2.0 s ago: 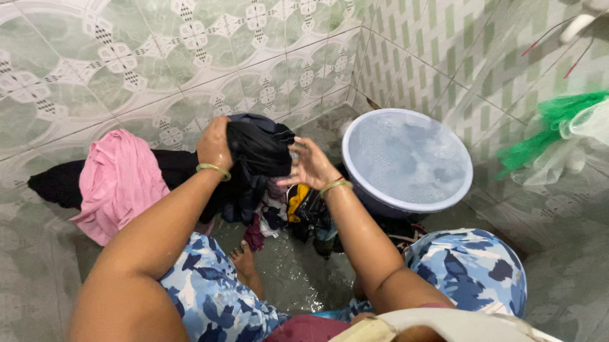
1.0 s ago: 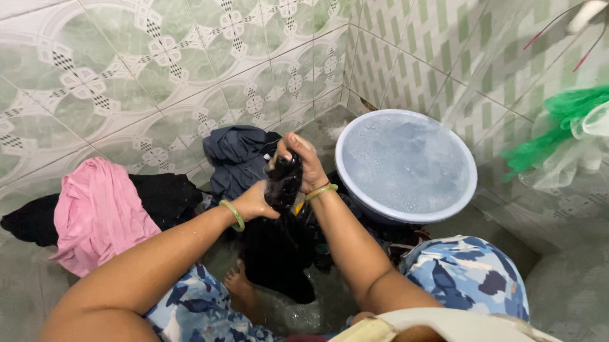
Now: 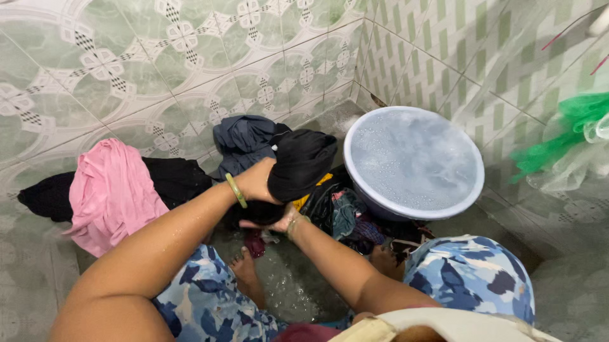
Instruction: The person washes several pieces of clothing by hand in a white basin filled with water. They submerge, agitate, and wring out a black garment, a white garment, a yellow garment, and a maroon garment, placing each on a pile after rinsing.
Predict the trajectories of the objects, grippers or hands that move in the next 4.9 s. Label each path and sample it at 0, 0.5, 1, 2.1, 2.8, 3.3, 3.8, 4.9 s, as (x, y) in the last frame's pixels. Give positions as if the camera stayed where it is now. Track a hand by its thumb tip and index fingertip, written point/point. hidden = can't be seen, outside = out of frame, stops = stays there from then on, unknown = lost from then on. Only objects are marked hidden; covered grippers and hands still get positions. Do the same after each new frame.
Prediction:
plain black garment: (297, 169) (277, 159) (252, 158) (279, 163) (254, 153) (248, 178) (251, 181) (245, 129)
left hand: (284, 203)/(294, 182) (245, 144)/(249, 151) (264, 162)/(255, 155) (268, 183)/(271, 159) (238, 139)/(249, 143) (257, 155)/(263, 160) (260, 166)/(262, 167) (257, 143)/(229, 115)
right hand: (276, 183)/(249, 188) (315, 150)/(292, 142) (255, 221)/(231, 210) (295, 161)/(270, 160) (267, 165)/(282, 143) (228, 224)/(225, 209) (239, 225)/(244, 206) (239, 191)/(270, 149)

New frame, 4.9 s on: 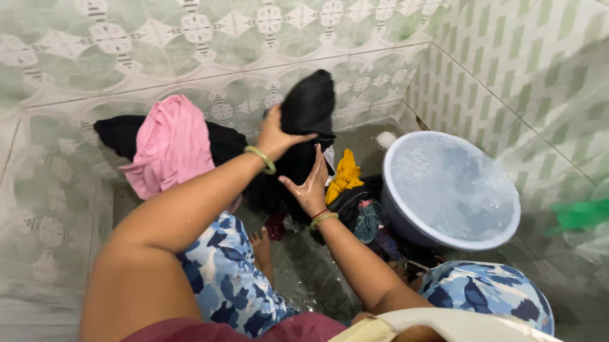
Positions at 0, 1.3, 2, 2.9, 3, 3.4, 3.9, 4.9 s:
plain black garment: (304, 123) (179, 132) (189, 141) (210, 148) stops
black trousers with white pockets: (348, 204) (348, 204) (348, 204) (348, 204) (348, 204) (364, 204) (379, 179) (380, 192)
left hand: (313, 139)/(293, 107) (162, 144)/(150, 111) (154, 141)/(135, 116) (334, 218)/(333, 207) (341, 229)/(332, 205) (350, 206)/(349, 200) (370, 180)/(374, 164) (347, 183)/(342, 174)
right hand: (282, 178)/(321, 147) (190, 163)/(194, 121) (393, 178)/(387, 161) (410, 202)/(407, 186) (415, 206)/(413, 190) (412, 212)/(408, 196) (375, 176)/(370, 159) (414, 183)/(399, 150)

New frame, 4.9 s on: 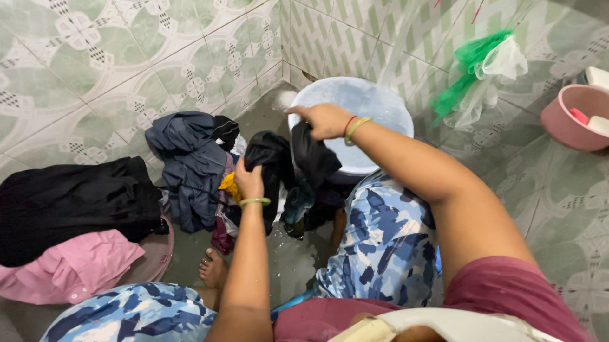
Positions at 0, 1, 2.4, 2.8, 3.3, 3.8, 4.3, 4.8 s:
black trousers with white pockets: (285, 161) (342, 73) (332, 134) (341, 110) (320, 129) (326, 135) (329, 139) (336, 152)
left hand: (259, 164)/(250, 157) (300, 154)/(297, 150) (336, 121)/(341, 114) (357, 134)/(354, 112) (344, 165)/(334, 153) (332, 123)/(336, 121) (323, 131)/(323, 127) (328, 145)/(324, 146)
right hand: (314, 135)/(287, 110) (397, 66)/(404, 38) (343, 153)/(342, 147) (370, 110)/(380, 99) (343, 153)/(345, 147) (347, 151)/(348, 140) (349, 140)/(347, 117) (351, 145)/(343, 137)

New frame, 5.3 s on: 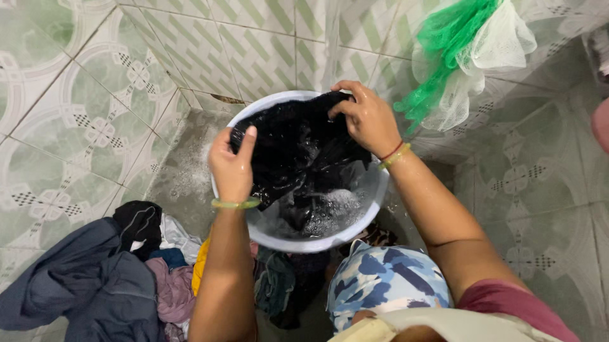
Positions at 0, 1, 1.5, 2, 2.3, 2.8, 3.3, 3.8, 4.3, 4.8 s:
black trousers with white pockets: (300, 147) (304, 189) (301, 168) (296, 149) (304, 177) (306, 190) (298, 172) (295, 172) (290, 162) (292, 173)
left hand: (252, 129)/(246, 130) (301, 183)/(295, 178) (263, 149)/(237, 140) (214, 154)/(220, 137) (275, 189)/(260, 155) (297, 180)/(283, 167) (279, 156)/(269, 144) (279, 173)/(278, 168) (270, 165)/(268, 154) (263, 165)/(264, 160)
right hand: (351, 117)/(339, 116) (317, 193)/(308, 181) (336, 141)/(326, 144) (381, 111)/(369, 95) (343, 164)/(303, 140) (313, 186)/(300, 169) (311, 147)/(305, 137) (309, 171)/(306, 161) (319, 164)/(313, 145) (323, 164)/(310, 137)

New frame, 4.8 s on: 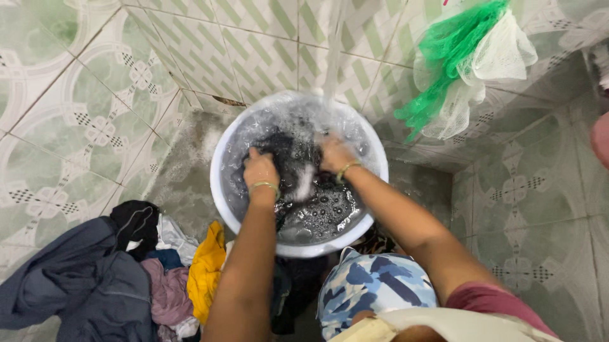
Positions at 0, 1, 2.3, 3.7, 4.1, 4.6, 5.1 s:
black trousers with white pockets: (295, 171) (302, 172) (304, 155) (302, 172) (313, 198) (302, 227) (156, 152)
left hand: (267, 161)/(267, 156) (276, 193)/(279, 156) (259, 151)/(239, 126) (282, 184)/(280, 187) (274, 205)/(268, 197) (275, 211)/(269, 190) (302, 227)/(220, 217)
right hand: (326, 163)/(315, 136) (331, 183)/(321, 137) (349, 139)/(334, 120) (326, 172)/(330, 149) (355, 211)/(354, 170) (281, 193)/(270, 159) outside

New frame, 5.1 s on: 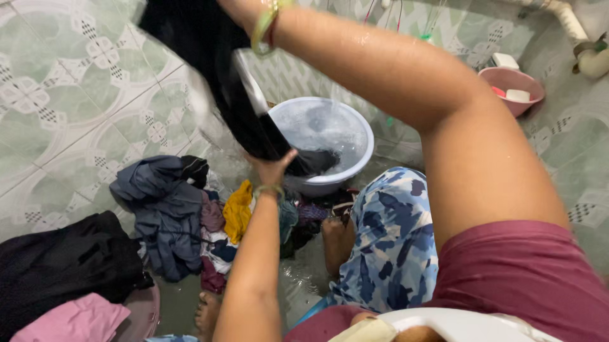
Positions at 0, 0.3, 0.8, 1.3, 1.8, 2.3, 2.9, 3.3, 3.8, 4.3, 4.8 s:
black trousers with white pockets: (228, 81) (213, 108) (187, 182) (212, 188) (203, 177) (168, 198) (194, 200) (173, 204) (175, 252) (143, 206) (199, 214)
left hand: (293, 155)/(242, 154) (199, 129)/(209, 131) (140, 166)/(137, 164) (208, 171)/(200, 157) (144, 191)/(163, 182) (104, 197)/(124, 179) (154, 195)/(171, 186) (172, 176)/(190, 181) (206, 210)/(190, 211) (113, 173)/(116, 186) (201, 232)/(204, 217)
right hand: (204, 27)/(199, 13) (225, 46)/(220, 37) (216, 172)/(216, 171) (216, 227)/(217, 193) (228, 159)/(214, 156) (201, 212)/(186, 212) (221, 166)/(205, 170) (179, 212)/(177, 183) (180, 265)/(160, 262) (184, 243)/(165, 210) (208, 190)/(188, 201)

